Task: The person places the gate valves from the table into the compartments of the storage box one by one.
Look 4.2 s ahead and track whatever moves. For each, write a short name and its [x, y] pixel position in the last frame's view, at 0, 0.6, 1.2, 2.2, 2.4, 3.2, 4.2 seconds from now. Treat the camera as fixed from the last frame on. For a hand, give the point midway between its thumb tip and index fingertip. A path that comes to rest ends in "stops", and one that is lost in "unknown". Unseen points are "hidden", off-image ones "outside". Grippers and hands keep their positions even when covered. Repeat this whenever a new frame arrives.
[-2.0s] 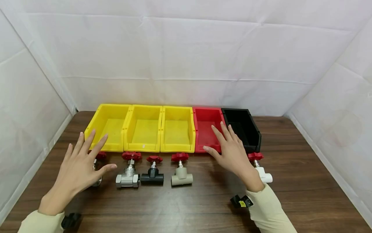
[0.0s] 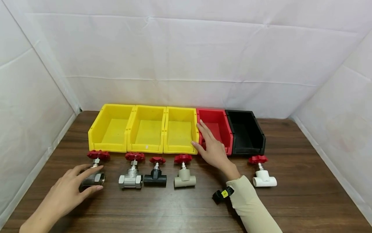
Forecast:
silver metal gate valve with red handwheel: [95, 170] [95, 170] [95, 170] [98, 169] [98, 169] [101, 161] [108, 141]
left hand: [108, 175] [107, 177] [106, 177] [103, 177] [104, 177] [105, 168] [115, 148]

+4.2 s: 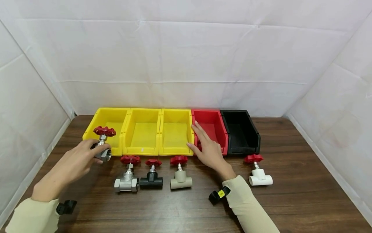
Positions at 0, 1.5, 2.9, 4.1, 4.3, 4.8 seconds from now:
silver metal gate valve with red handwheel: [102, 144] [105, 133] [110, 131] [113, 132] stops
left hand: [110, 152] [113, 140] [119, 138] [119, 136] stops

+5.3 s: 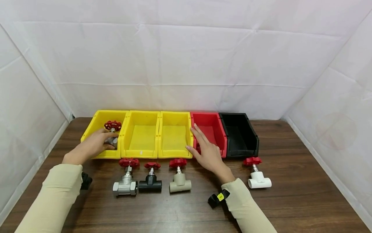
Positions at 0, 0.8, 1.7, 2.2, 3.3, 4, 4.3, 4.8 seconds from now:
left hand: [121, 140] [120, 143] [121, 165] [127, 173] [139, 184] stops

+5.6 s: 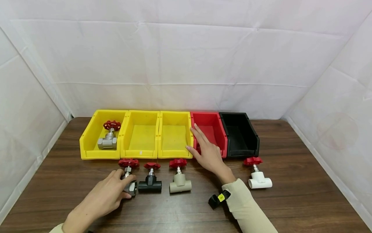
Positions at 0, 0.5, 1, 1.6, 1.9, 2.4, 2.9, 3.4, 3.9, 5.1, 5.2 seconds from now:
silver metal gate valve with red handwheel: [126, 178] [127, 177] [126, 177] [126, 173] [127, 170] [131, 163] [134, 155] [134, 150] [135, 144] [138, 138] [138, 138]
left hand: [137, 184] [137, 183] [137, 184] [137, 180] [139, 177] [142, 170] [145, 162] [145, 157] [145, 152] [148, 145] [148, 145]

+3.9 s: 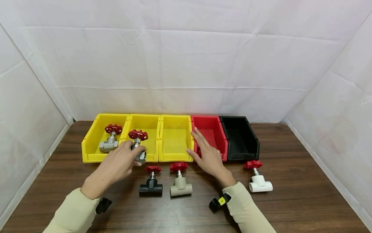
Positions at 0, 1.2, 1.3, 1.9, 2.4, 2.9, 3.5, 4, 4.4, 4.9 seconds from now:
silver metal gate valve with red handwheel: [136, 147] [139, 141] [139, 141] [140, 139] [140, 139] [141, 138] [144, 139] stops
left hand: [146, 155] [149, 148] [149, 148] [150, 145] [150, 144] [150, 144] stops

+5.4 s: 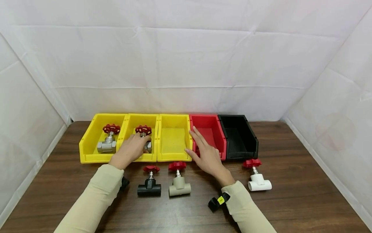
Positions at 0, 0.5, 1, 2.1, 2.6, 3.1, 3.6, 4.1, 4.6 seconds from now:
left hand: [152, 144] [152, 143] [152, 147] [159, 177] [160, 185] stops

